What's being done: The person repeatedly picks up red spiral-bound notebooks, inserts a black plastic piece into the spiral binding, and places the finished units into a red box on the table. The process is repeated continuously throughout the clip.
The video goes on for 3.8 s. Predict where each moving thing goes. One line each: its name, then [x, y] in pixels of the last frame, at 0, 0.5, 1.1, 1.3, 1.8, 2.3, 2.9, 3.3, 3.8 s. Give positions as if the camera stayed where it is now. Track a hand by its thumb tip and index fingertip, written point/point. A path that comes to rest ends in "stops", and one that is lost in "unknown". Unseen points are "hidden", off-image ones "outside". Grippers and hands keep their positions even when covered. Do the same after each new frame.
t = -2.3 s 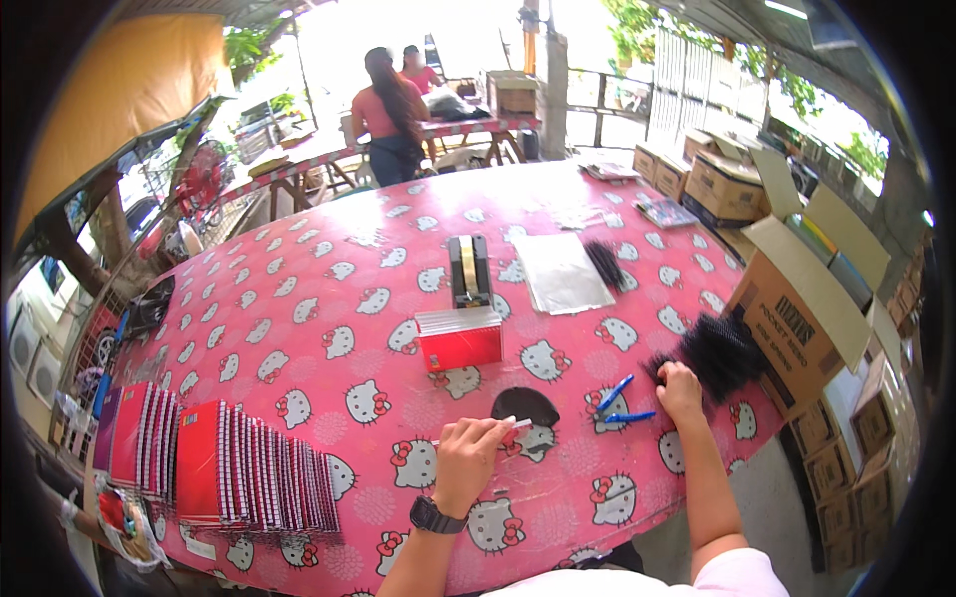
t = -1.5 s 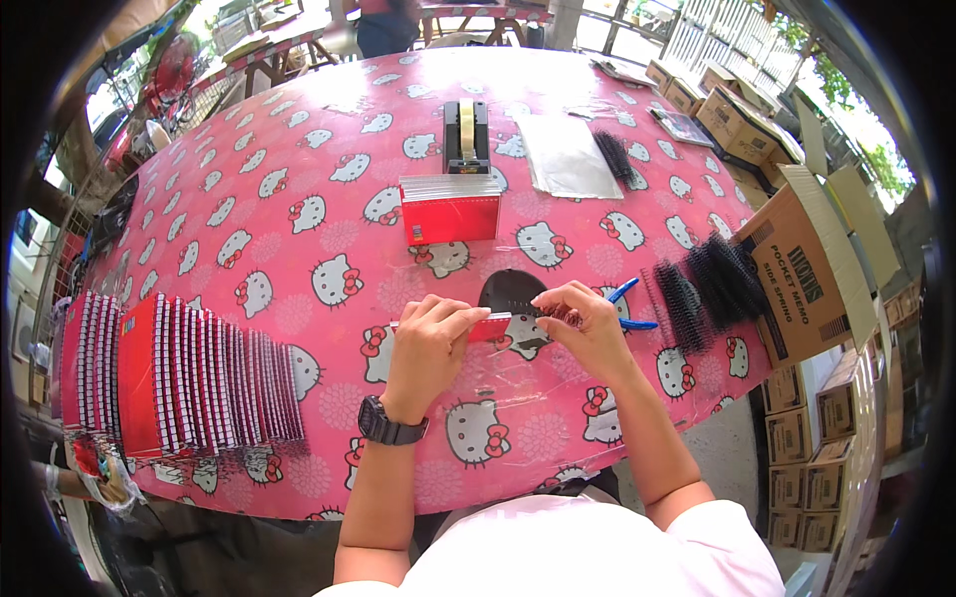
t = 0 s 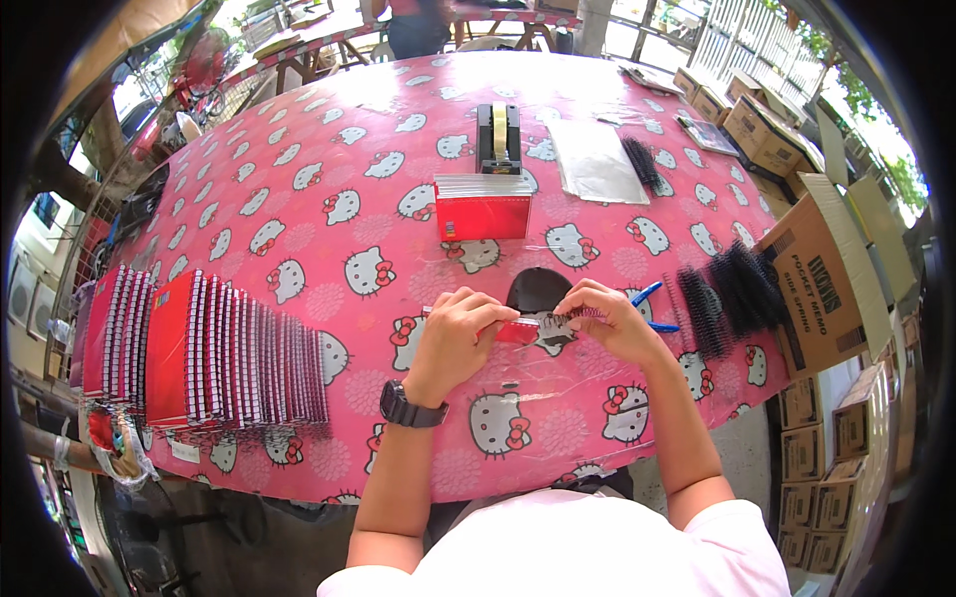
red pocket notebook: [485, 324] [487, 326] [488, 327] [483, 328] [482, 323] [502, 332] [494, 326] stops
black rubber pad: [539, 290] [539, 290] [542, 292] [520, 291] [517, 287] [557, 312] [534, 301] [536, 290] [511, 289]
black spiral binding coil: [580, 313] [580, 330] [586, 345] [583, 349] [571, 341] [583, 350] [562, 338] [540, 321] [519, 314]
left hand: [499, 323]/[513, 314] [534, 335]/[535, 317] [542, 342]/[531, 326] [536, 344]/[527, 326] [534, 339]/[523, 324] [511, 339]/[502, 325] [506, 333]/[495, 265] [479, 306]/[474, 286] [461, 300]/[467, 284]
right hand: [571, 325]/[561, 313] [560, 337]/[556, 318] [551, 326]/[544, 285] [552, 339]/[535, 290] [517, 320]/[510, 278] [565, 319]/[548, 310] [540, 307]/[535, 301] [543, 288]/[526, 287] [524, 282]/[512, 281]

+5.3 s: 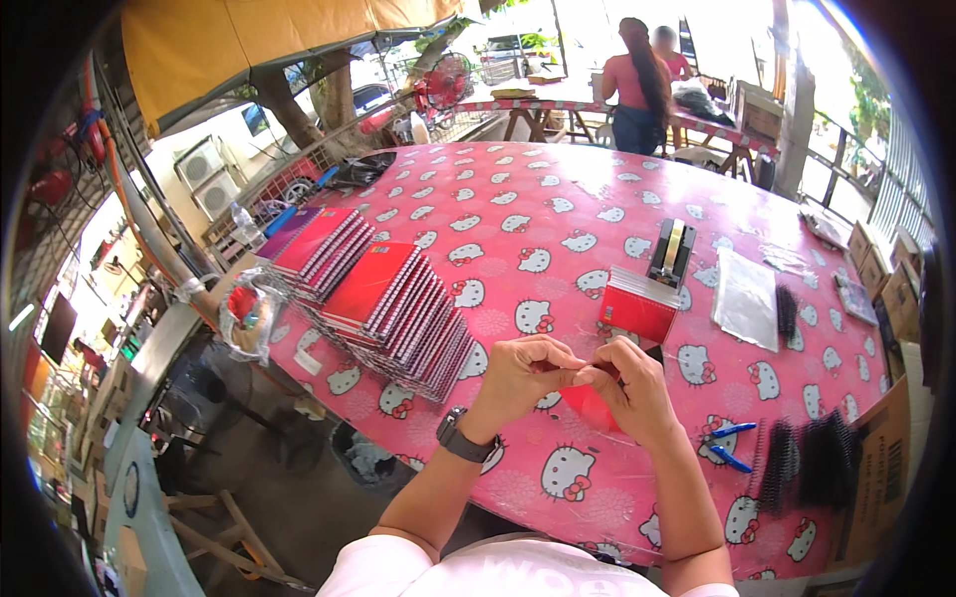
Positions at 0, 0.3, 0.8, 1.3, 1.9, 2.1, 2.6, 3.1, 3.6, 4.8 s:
red pocket notebook: [592, 400] [590, 396] [576, 404] [457, 308] [374, 269] stops
red pocket notebook: [636, 315] [636, 315] [636, 315] [636, 315] [636, 315] [636, 315] [632, 310] [621, 371] [623, 397] [606, 394]
black spiral binding coil: [597, 373] [582, 373] [571, 380] [453, 343] [394, 277] stops
black spiral binding coil: hidden hidden hidden hidden hidden hidden hidden [776, 444] [773, 445] [679, 415]
left hand: [586, 374]/[577, 363] [586, 379]/[572, 367] [572, 384]/[560, 371] [406, 303]/[393, 302] [391, 307]/[370, 285] [398, 304]/[377, 278] [636, 305]/[642, 291] [608, 363]/[617, 354] [614, 400]/[650, 387] [631, 405]/[640, 393]
right hand: [581, 372]/[600, 367] [590, 374]/[594, 366] [576, 386]/[583, 370] [600, 367]/[633, 308] [696, 324]/[704, 302] [747, 321]/[754, 300] [793, 327]/[799, 313] [810, 357]/[810, 352] [766, 418]/[770, 414] [660, 418]/[665, 404]

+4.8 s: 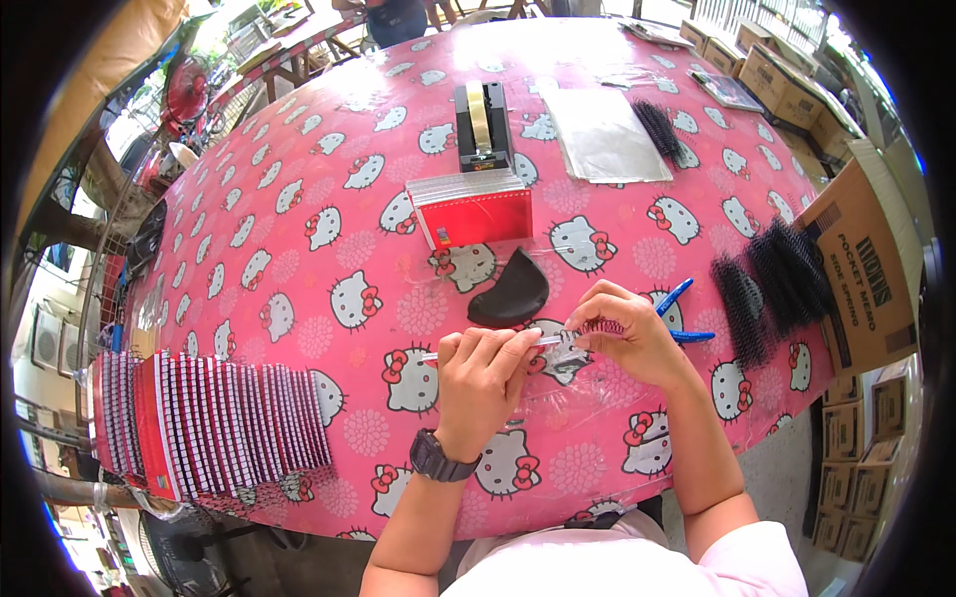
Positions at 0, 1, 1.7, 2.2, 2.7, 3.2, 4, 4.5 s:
red pocket notebook: [490, 355] [490, 364] [504, 370] [512, 372] [489, 360] [504, 362] [515, 365] [479, 392]
black rubber pad: [509, 293] [513, 295] [555, 318] [563, 345] [531, 337] [523, 331] [521, 307] hidden
black spiral binding coil: [597, 327] [587, 362] [603, 369] [606, 386] [576, 368] [559, 366] [520, 349] [487, 353]
left hand: [529, 350]/[533, 333] [562, 366]/[549, 358] [522, 367]/[506, 353] [523, 372]/[512, 332] [481, 350]/[451, 299] [473, 337]/[467, 326] [463, 337]/[466, 315] [448, 353]/[442, 332]
right hand: [576, 347]/[573, 328] [540, 295]/[532, 274] [568, 351]/[554, 315] [566, 348]/[552, 334] [534, 342]/[526, 323] [536, 326]/[526, 313] [519, 329]/[532, 271] [448, 376]/[467, 337]

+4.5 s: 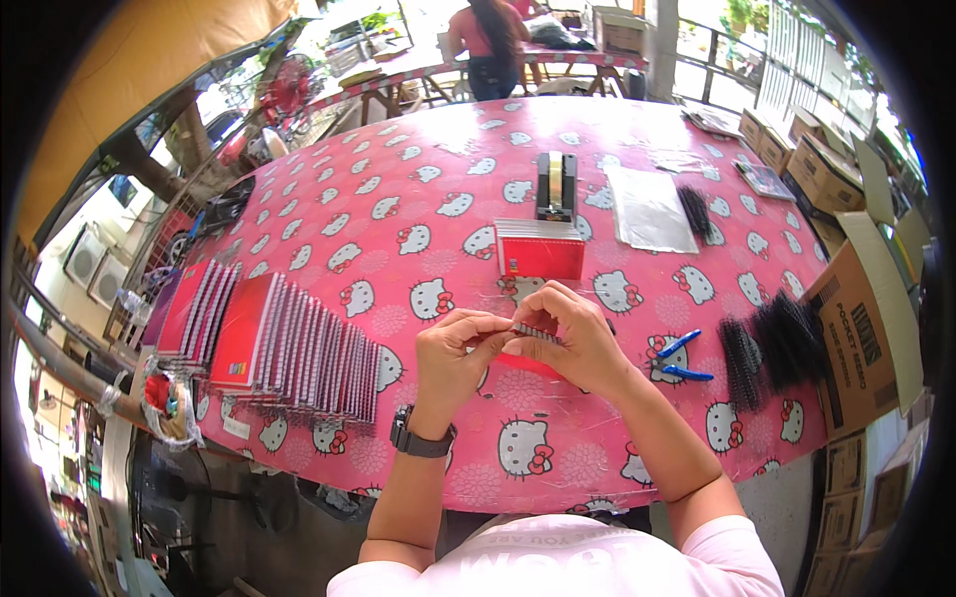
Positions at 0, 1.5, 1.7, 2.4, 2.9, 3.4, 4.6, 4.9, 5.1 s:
red pocket notebook: [526, 354] [257, 315] [244, 323] stops
red pocket notebook: [541, 258] [541, 258] [541, 258] [541, 258] [536, 260] [530, 256] [530, 259] [523, 270] [517, 294]
black rubber pad: hidden [577, 370] [577, 370] [577, 370] [565, 373] [619, 297] [633, 301] stops
black spiral binding coil: [535, 333] [279, 318] [262, 327] stops
left hand: [505, 336]/[504, 319] [291, 310]/[267, 255] [276, 341]/[255, 260] [542, 250]/[545, 235] [532, 258]/[534, 251] [534, 271]/[534, 266] [534, 266]/[534, 253] [521, 277]/[521, 263] [512, 290]/[510, 271]
right hand: [506, 342]/[524, 320] [580, 332]/[575, 309] [609, 319]/[608, 295] [782, 248]/[788, 230] [572, 390]/[564, 340] [611, 316]/[629, 277] [541, 284]/[564, 256] [540, 286]/[547, 275] [535, 299]/[536, 288]

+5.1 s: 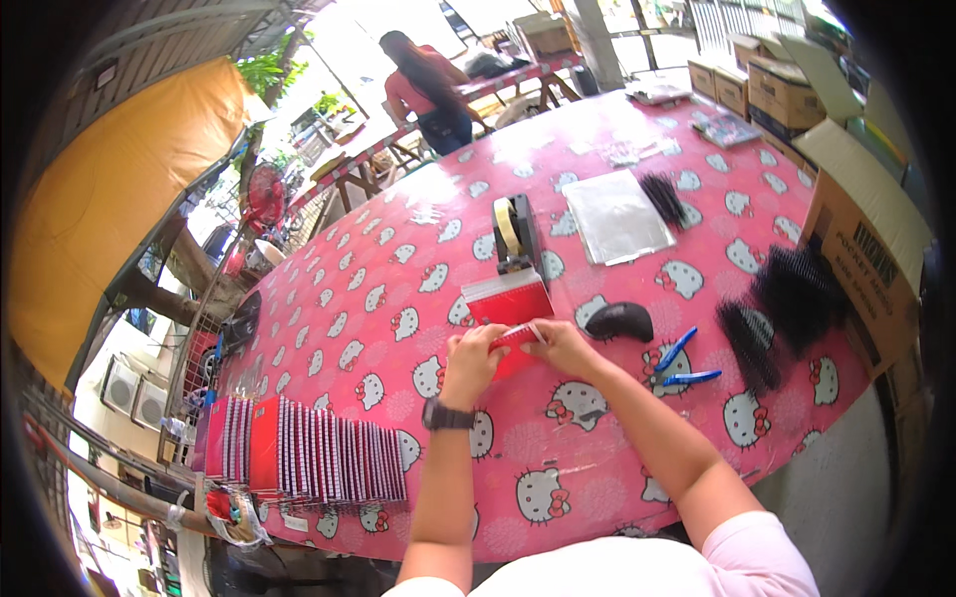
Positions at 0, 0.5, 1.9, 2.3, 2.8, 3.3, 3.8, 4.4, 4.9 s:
red pocket notebook: [506, 349] [526, 367] [563, 397] [564, 401] [562, 406] [556, 407] stops
black rubber pad: [620, 321] [620, 321] [620, 321] [620, 321] [620, 321] [620, 321] [620, 321] [619, 322] [607, 349]
black spiral binding coil: hidden hidden [741, 321] [752, 302] [645, 365] [638, 382] [636, 390] [640, 413] [641, 421]
left hand: [501, 346]/[494, 330] [514, 371]/[501, 361] [568, 393]/[577, 377] [580, 392]/[588, 374] [581, 392]/[585, 380] [576, 400]/[579, 387] [598, 412]/[595, 391] [602, 407]/[593, 401] [601, 414]/[593, 402]
right hand: [525, 348]/[525, 337] [538, 357]/[542, 341] [733, 329]/[740, 309] [745, 296]/[741, 275] [636, 379]/[624, 364] [632, 390]/[619, 379] [623, 395]/[621, 378] [648, 331]/[642, 316] [594, 355]/[613, 314]

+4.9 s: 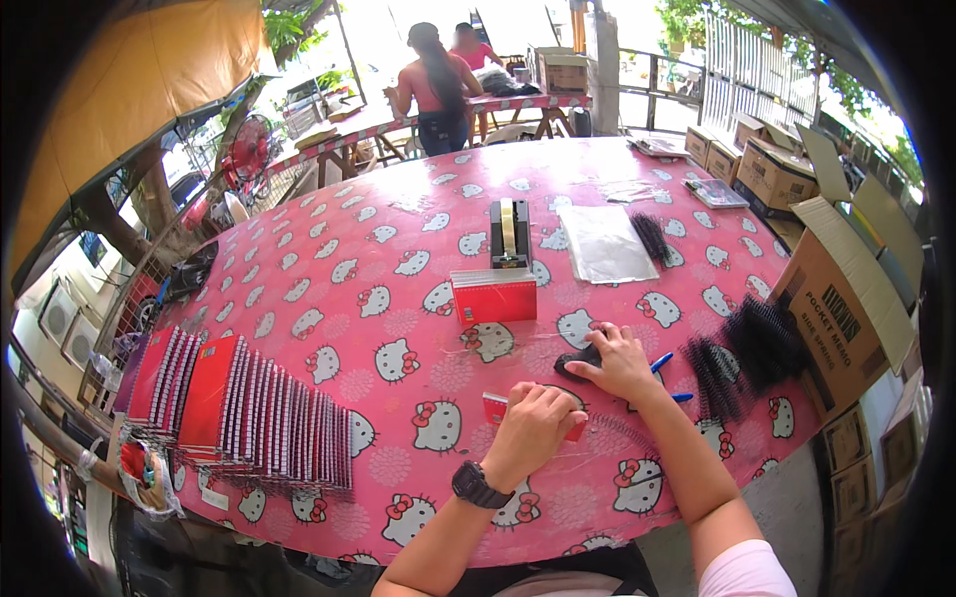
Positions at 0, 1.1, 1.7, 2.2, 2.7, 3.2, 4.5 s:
red pocket notebook: [535, 413] [541, 411] [550, 412] [561, 422] [567, 427] [583, 417] [581, 448]
black rubber pad: [583, 363] [591, 391] [599, 390] [576, 403] [583, 393] [609, 364] [609, 364]
black spiral binding coil: [620, 430] [623, 418] [626, 424] [602, 430] [587, 428] [591, 396] [579, 420]
left hand: [580, 419]/[574, 406] [562, 416]/[550, 370] [539, 406]/[523, 386] [550, 415]/[537, 395] [556, 417]/[544, 399] [551, 395]/[553, 389] [567, 421]/[560, 416]
right hand: [570, 365]/[591, 332] [594, 390]/[580, 391] [602, 380]/[582, 388] [592, 389]/[581, 397] [575, 392]/[587, 374] [580, 409]/[584, 384] [575, 423]/[583, 408]

